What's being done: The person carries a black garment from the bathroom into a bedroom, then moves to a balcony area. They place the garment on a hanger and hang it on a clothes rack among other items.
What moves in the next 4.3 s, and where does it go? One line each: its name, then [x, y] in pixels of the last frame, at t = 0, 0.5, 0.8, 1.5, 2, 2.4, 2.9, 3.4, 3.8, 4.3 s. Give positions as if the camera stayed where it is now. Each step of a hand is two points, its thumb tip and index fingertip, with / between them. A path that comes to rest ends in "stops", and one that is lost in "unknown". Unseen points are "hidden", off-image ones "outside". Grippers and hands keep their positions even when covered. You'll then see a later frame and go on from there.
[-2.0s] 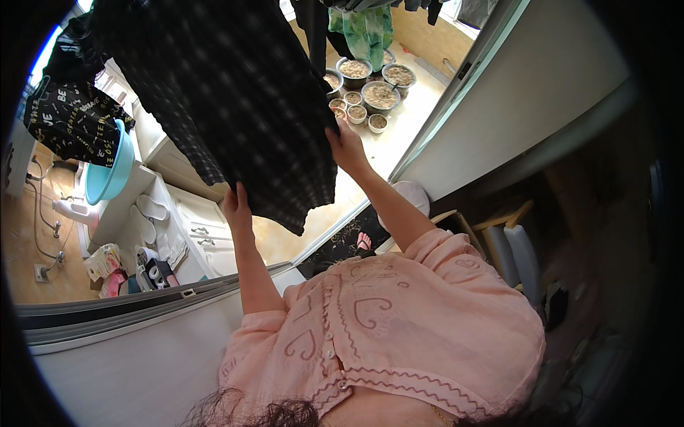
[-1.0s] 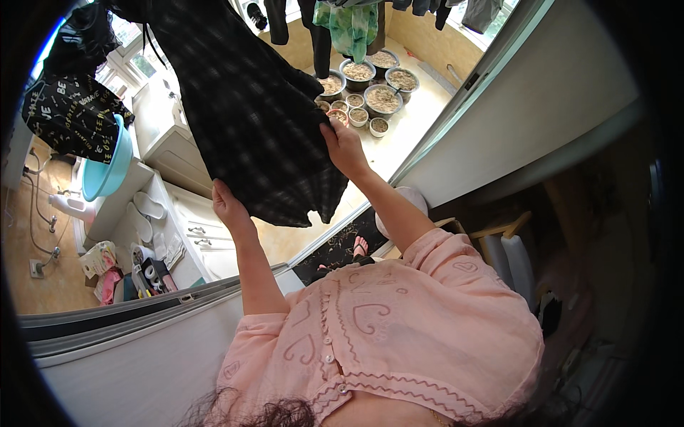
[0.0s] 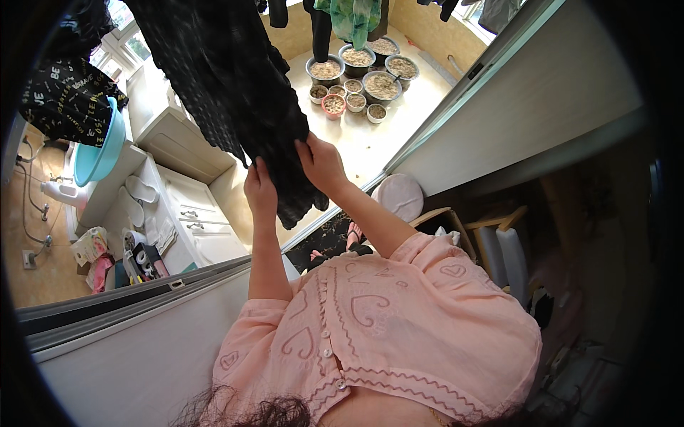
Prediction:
black plaid dress: [230, 85] [232, 86] [254, 93] [251, 95] [257, 100] [256, 94] [248, 99] [253, 106] [243, 88] [249, 93]
left hand: [252, 161]/[261, 164] [234, 162]/[244, 161] [232, 172]/[239, 171] [249, 183]/[252, 185] [242, 174]/[248, 174] [234, 169]/[244, 171] [273, 201]/[269, 197] [244, 184]/[249, 186] [251, 164]/[261, 168] [244, 164]/[255, 166]
right hand: [306, 140]/[308, 138] [315, 134]/[318, 132] [327, 135]/[334, 129] [333, 147]/[337, 150] [326, 139]/[333, 146] [335, 130]/[341, 138] [327, 165]/[331, 153] [341, 150]/[344, 151] [312, 142]/[317, 146] [324, 139]/[329, 142]

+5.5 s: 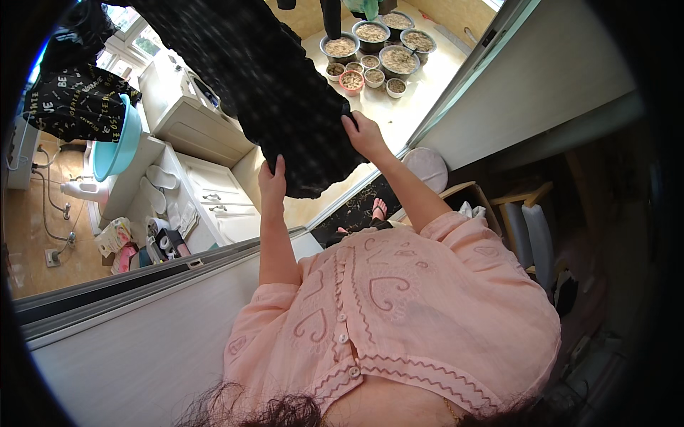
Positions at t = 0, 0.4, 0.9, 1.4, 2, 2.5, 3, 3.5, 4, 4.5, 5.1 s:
black plaid dress: [262, 80] [264, 82] [265, 84] [262, 90] [254, 83] [251, 76] [261, 89] [240, 104] [209, 71] [228, 54] [228, 46]
left hand: [281, 154]/[283, 158] [249, 153]/[267, 158] [250, 155]/[261, 157] [282, 189]/[270, 173] [276, 150]/[284, 157] [277, 149]/[287, 157] [258, 163]/[266, 166] [271, 192]/[259, 177] [271, 171]/[269, 174] [262, 152]/[272, 156] [267, 159]/[268, 156]
right hand: [341, 119]/[349, 124] [349, 113]/[355, 119] [344, 115]/[351, 121] [356, 144]/[353, 129] [323, 137]/[327, 131] [315, 136]/[318, 130] [341, 122]/[344, 121] [329, 166]/[324, 146] [325, 144]/[329, 141] [336, 117]/[339, 115] [347, 115]/[350, 116]

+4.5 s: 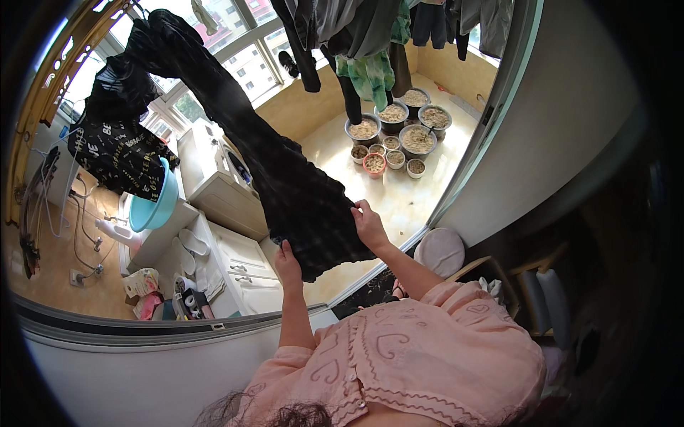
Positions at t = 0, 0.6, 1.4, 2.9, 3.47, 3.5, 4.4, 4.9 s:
black plaid dress: [254, 147] [255, 139] [263, 136] [287, 183] [294, 190] [294, 191] [298, 187] [290, 191]
left hand: [283, 240]/[293, 242] [288, 246]/[290, 242] [290, 249]/[296, 248] [280, 250]/[287, 242] [302, 253]/[288, 242] [304, 254]/[288, 242] [279, 241]/[285, 242] [302, 257]/[282, 238]
right hand: [348, 211]/[352, 208] [360, 208]/[363, 207] [368, 217]/[369, 223] [370, 213]/[358, 204] [373, 212]/[375, 207] [373, 211]/[375, 207] [368, 207]/[374, 212] [370, 220]/[368, 208]

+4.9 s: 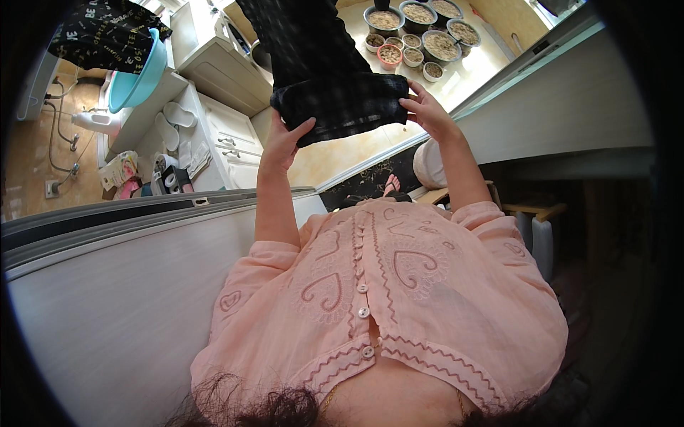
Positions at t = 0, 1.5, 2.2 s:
right hand: [400, 95]/[397, 84] [406, 105]/[396, 102] [407, 95]/[397, 97]

